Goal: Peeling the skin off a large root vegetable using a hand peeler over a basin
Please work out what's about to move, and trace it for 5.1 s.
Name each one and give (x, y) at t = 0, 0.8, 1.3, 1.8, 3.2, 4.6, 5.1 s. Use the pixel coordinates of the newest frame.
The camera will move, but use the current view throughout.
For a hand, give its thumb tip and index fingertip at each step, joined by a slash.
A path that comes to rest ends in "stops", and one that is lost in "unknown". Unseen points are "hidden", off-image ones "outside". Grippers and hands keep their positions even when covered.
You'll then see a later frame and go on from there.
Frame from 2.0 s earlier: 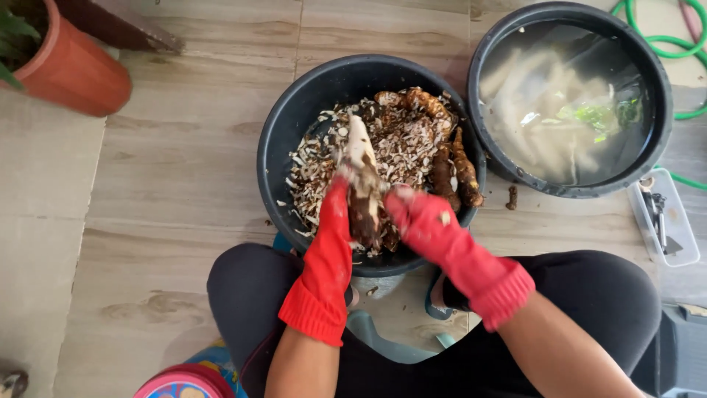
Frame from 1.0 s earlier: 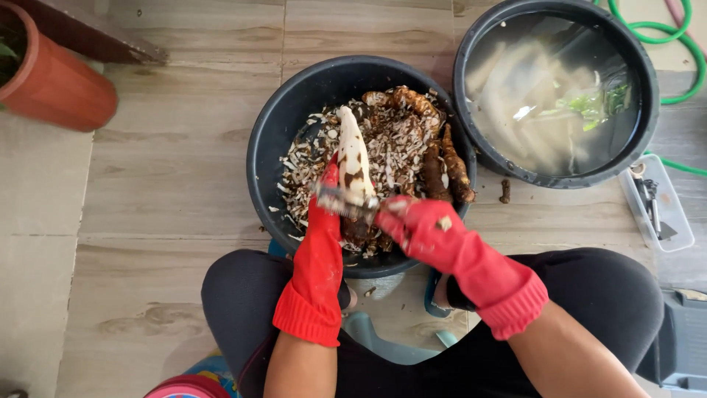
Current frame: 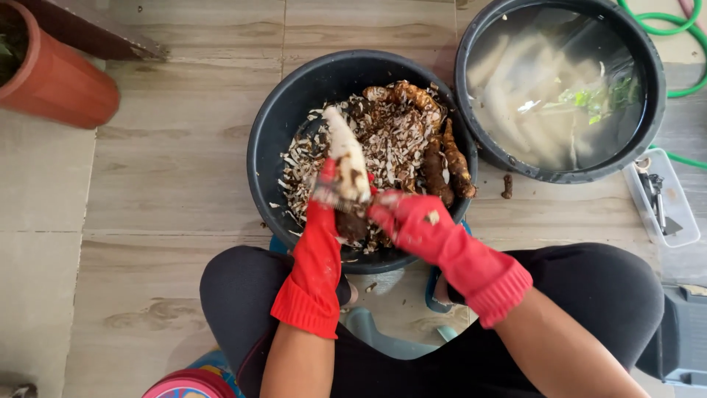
large tapered cassava root: (348, 172) (355, 173) (338, 163) (349, 162) (344, 163) (354, 160) (351, 155)
metal peeler with yellow handle: (347, 199) (370, 157) (344, 202) (349, 195) (342, 210) (346, 209) (347, 194)
left hand: (342, 163)/(352, 171) (337, 159)/(359, 167) (317, 156)/(348, 162) (340, 182)/(330, 180) (327, 149)/(363, 165) (330, 164)/(338, 154) (336, 158)/(363, 159)
right hand: (375, 218)/(375, 219) (392, 183)/(394, 177) (369, 215)/(371, 207) (376, 223)/(382, 219) (367, 223)/(371, 220) (366, 218)/(378, 219) (374, 213)/(378, 206)

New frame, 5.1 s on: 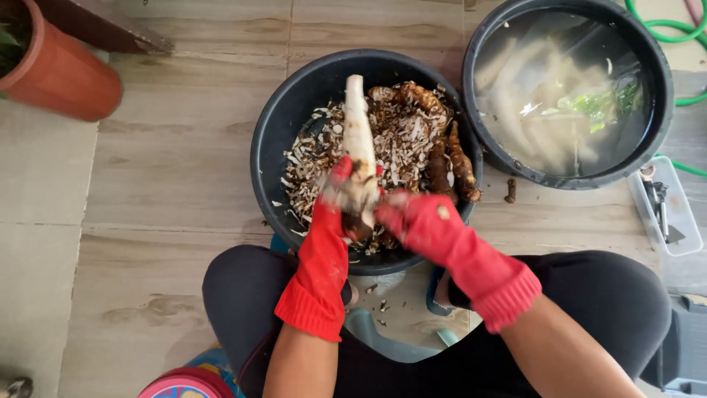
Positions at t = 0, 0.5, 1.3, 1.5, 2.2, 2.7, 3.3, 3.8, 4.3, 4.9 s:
large tapered cassava root: (358, 157) (352, 150) (371, 170) (353, 149) (373, 167) (341, 152) (359, 155) (361, 160) (370, 172) (376, 185)
metal peeler with yellow handle: (353, 197) (347, 207) (390, 138) (352, 203) (385, 139) (340, 215) (349, 216) (357, 188) (402, 137) (383, 152)
left hand: (343, 159)/(370, 162) (375, 175)/(390, 172) (355, 173)/(363, 173) (345, 167)/(372, 182) (349, 177)/(358, 173) (328, 165)/(353, 166) (325, 180)/(326, 161) (404, 257)/(392, 271) (354, 171)/(366, 165) (356, 177)/(363, 171)
right hand: (380, 216)/(384, 209) (377, 225)/(377, 216) (379, 217)/(379, 215) (381, 229)/(388, 229) (401, 176)/(400, 179) (374, 227)/(382, 228) (375, 232)/(383, 232) (387, 215)/(392, 215) (416, 174)/(407, 168) (394, 187)/(390, 194)

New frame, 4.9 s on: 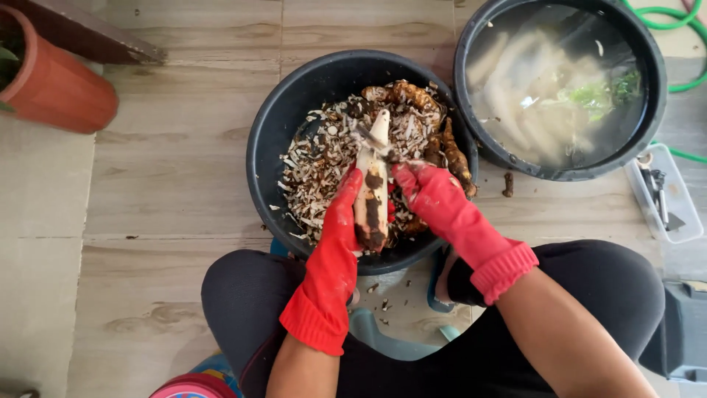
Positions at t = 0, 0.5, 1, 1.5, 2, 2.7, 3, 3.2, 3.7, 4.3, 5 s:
large tapered cassava root: (373, 181) (376, 180) (375, 183) (365, 175) (349, 169) (359, 175) (355, 170) (370, 179) (372, 181) (349, 167) (379, 179)
metal peeler with yellow handle: (379, 148) (390, 135) (393, 133) (358, 169) (358, 192) (359, 172) (368, 179) (371, 156) (398, 127) (394, 136) (405, 130)
left hand: (353, 174)/(360, 168) (363, 177)/(373, 165) (357, 228)/(377, 240) (357, 178)/(389, 178) (343, 201)/(348, 174) (356, 213)/(392, 193) (337, 196)/(336, 165) (346, 188)/(350, 171) (356, 168)/(360, 152) (362, 172)/(360, 154) (381, 190)/(374, 168)
right hand: (390, 183)/(387, 190) (391, 194)/(389, 203) (404, 167)/(397, 176) (383, 200)/(389, 199) (388, 213)/(387, 218) (383, 198)/(386, 211) (394, 196)/(403, 215) (398, 186)/(391, 186) (400, 176)/(397, 165) (405, 164)/(402, 189) (417, 165)/(411, 171)

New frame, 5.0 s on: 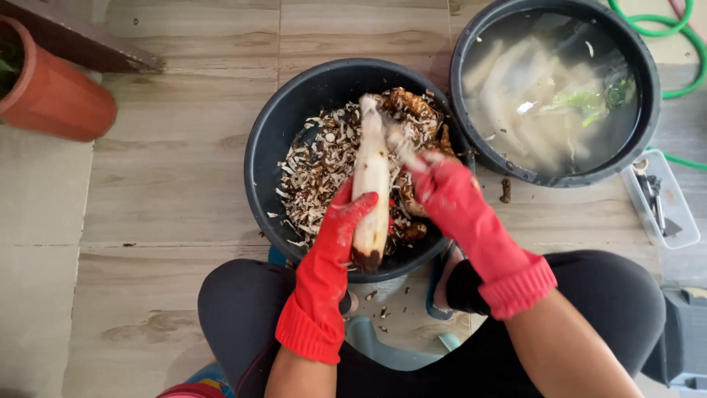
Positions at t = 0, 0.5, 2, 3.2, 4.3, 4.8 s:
large tapered cassava root: (371, 185) (365, 177) (333, 156) (381, 234) (330, 219) (336, 225)
metal peeler with yellow handle: (395, 135) (379, 150) (393, 192) (386, 129) (371, 192) (374, 182)
left hand: (373, 196)/(366, 173) (386, 203)/(363, 163) (356, 178)/(335, 152) (395, 201)/(374, 182) (373, 209)/(346, 171) (381, 216)/(360, 187)
right hand: (408, 170)/(403, 176) (427, 160)/(432, 161) (398, 189)/(388, 206) (398, 166)/(400, 165) (398, 209)/(403, 193) (396, 200)/(409, 198)

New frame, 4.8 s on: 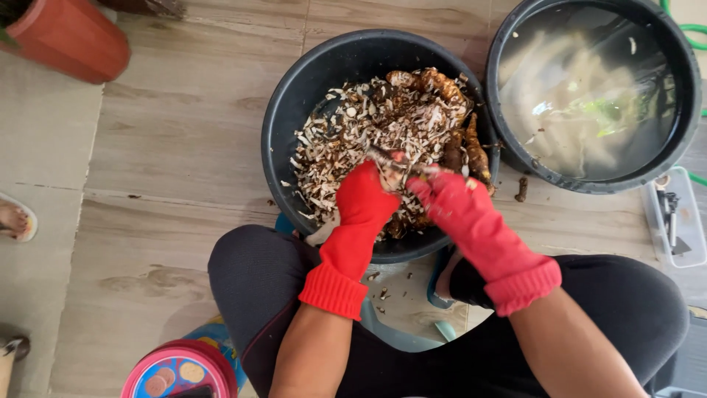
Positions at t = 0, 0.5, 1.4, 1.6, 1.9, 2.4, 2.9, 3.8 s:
large tapered cassava root: (353, 203) (377, 206) (393, 221) (399, 223) (394, 220) (388, 222) (388, 223) (393, 217)
metal peeler with yellow handle: (398, 165) (409, 139) (400, 147) (404, 145) (400, 146) (393, 167) (396, 170) (413, 137)
left hand: (402, 200)/(383, 168) (405, 184)/(372, 148) (410, 196)/(397, 161) (411, 199)/(401, 161) (405, 198)/(394, 155) (407, 202)/(397, 153) (407, 204)/(398, 163) (406, 180)/(389, 146)
right hand: (419, 186)/(431, 185) (426, 171)/(429, 169) (417, 174)/(421, 158) (420, 172)/(425, 156) (421, 174)/(427, 155) (407, 191)/(412, 172) (414, 191)/(417, 177) (427, 167)/(432, 165)

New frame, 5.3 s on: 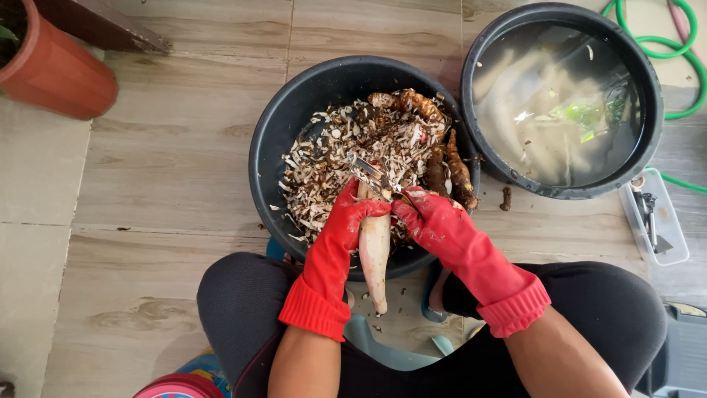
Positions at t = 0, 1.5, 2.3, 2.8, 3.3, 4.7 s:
large tapered cassava root: (374, 240) (379, 243) (370, 236) (373, 222) (371, 238) (366, 199)
metal peeler with yellow handle: (380, 180) (375, 169) (401, 150) (389, 158) (369, 173) (396, 144)
left hand: (389, 208)/(379, 177) (393, 193)/(381, 170) (392, 221)/(375, 167) (399, 233)/(381, 172) (380, 209)/(363, 171) (381, 208)/(361, 162)
right hand: (390, 207)/(395, 190) (391, 201)/(396, 185) (402, 192)/(407, 180) (399, 194)/(406, 191) (396, 205)/(395, 191) (396, 188)/(401, 192)

